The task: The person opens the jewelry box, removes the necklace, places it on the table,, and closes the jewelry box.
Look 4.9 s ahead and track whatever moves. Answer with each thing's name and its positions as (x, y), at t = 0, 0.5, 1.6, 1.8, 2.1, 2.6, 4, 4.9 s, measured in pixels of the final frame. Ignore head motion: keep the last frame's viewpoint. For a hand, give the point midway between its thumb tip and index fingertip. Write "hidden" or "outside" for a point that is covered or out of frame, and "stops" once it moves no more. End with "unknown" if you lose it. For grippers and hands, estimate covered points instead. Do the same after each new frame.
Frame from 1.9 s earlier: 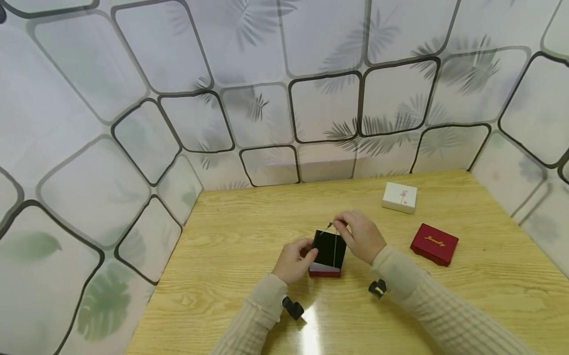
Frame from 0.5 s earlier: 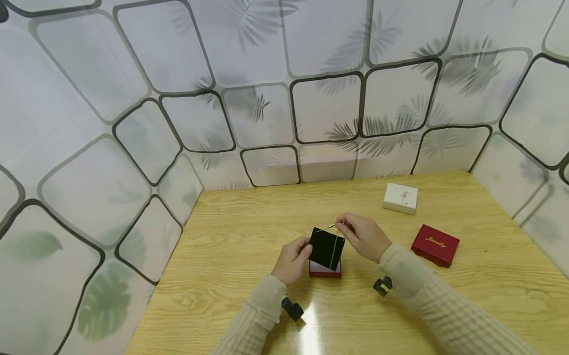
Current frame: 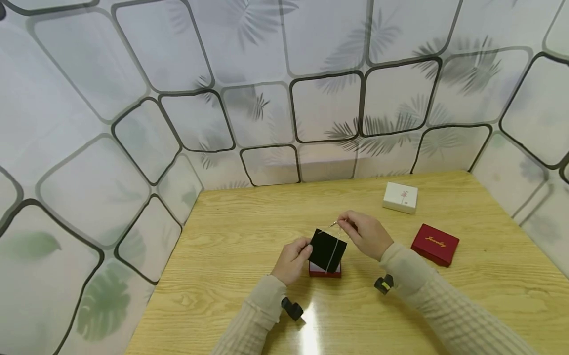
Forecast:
thin silver necklace: (337, 240) (337, 241) (334, 233) (335, 231) (338, 224) (359, 206) (359, 214) (360, 214)
left hand: (315, 245) (318, 245) (318, 246) (318, 246) (317, 248) (310, 238) (313, 242) (322, 256)
right hand: (338, 223) (339, 220) (334, 213) (335, 209) (342, 200) (358, 191) (356, 202) (360, 197)

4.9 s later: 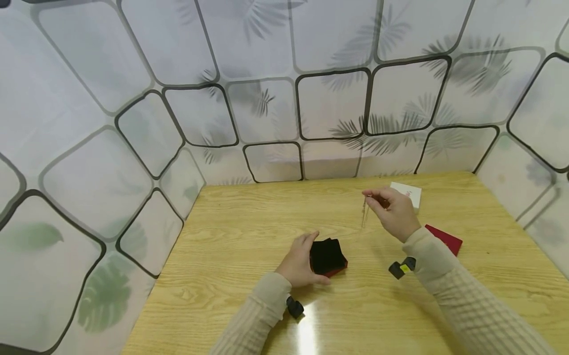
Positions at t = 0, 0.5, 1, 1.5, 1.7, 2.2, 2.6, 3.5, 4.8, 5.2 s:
thin silver necklace: (364, 213) (362, 216) (356, 217) (336, 220) (329, 221) (320, 221) (313, 222) stops
black velvet insert pad: (327, 255) (324, 259) (318, 264) stops
red jewelry box base: (332, 267) (326, 270) (321, 273) stops
left hand: (324, 254) (321, 260) (315, 264) stops
right hand: (364, 196) (366, 196) (356, 196) (335, 201) (328, 201) (318, 202) (312, 205) (315, 202) stops

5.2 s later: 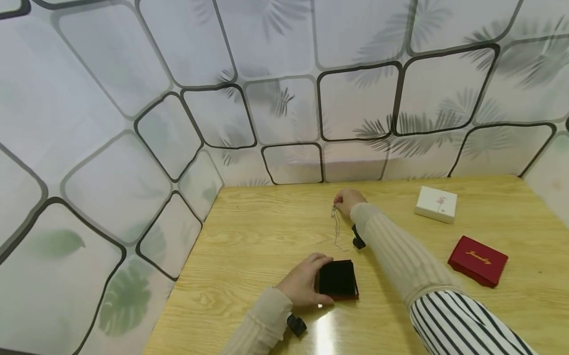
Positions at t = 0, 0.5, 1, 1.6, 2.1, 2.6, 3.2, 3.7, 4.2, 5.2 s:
right hand: (334, 204) (336, 200) (352, 226) (358, 268) (353, 274) (350, 275) (350, 275) (349, 275) stops

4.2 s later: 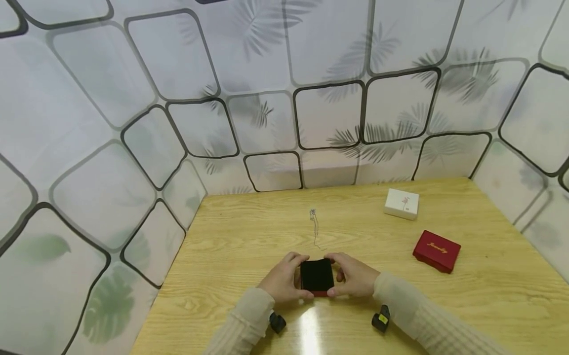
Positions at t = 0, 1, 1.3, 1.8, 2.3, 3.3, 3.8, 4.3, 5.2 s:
red jewelry box lid with gold lettering: (437, 251) (437, 251) (437, 251) (437, 251) (437, 251) (435, 251) (436, 250) (426, 250) (377, 249)
right hand: (325, 273) (323, 271) (324, 267) (323, 268) (344, 254) (437, 245) (443, 251) (430, 253) (381, 251)

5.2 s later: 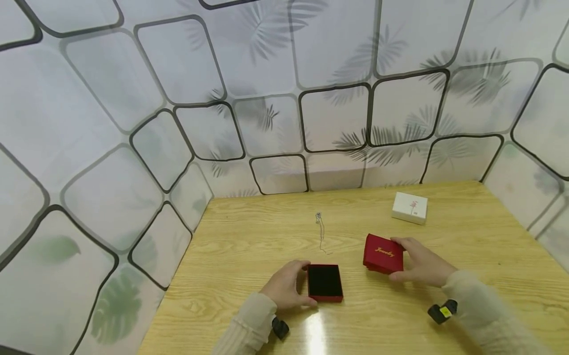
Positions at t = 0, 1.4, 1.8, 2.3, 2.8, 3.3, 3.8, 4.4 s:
red jewelry box lid with gold lettering: (384, 253) (334, 284) (333, 284) (330, 283) stops
right hand: (389, 256) (340, 282) (337, 281) (335, 280) stops

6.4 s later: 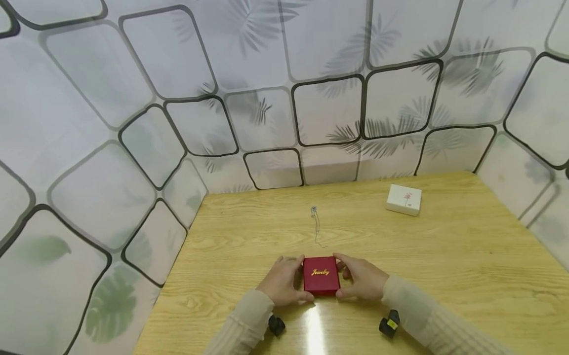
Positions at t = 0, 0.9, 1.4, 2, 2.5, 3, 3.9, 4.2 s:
red jewelry box lid with gold lettering: (321, 275) (307, 252) (298, 240) (294, 228) (292, 223) stops
left hand: (309, 274) (295, 251) (288, 240) (284, 227) (283, 223) stops
right hand: (332, 271) (318, 249) (309, 236) (304, 225) (302, 220) stops

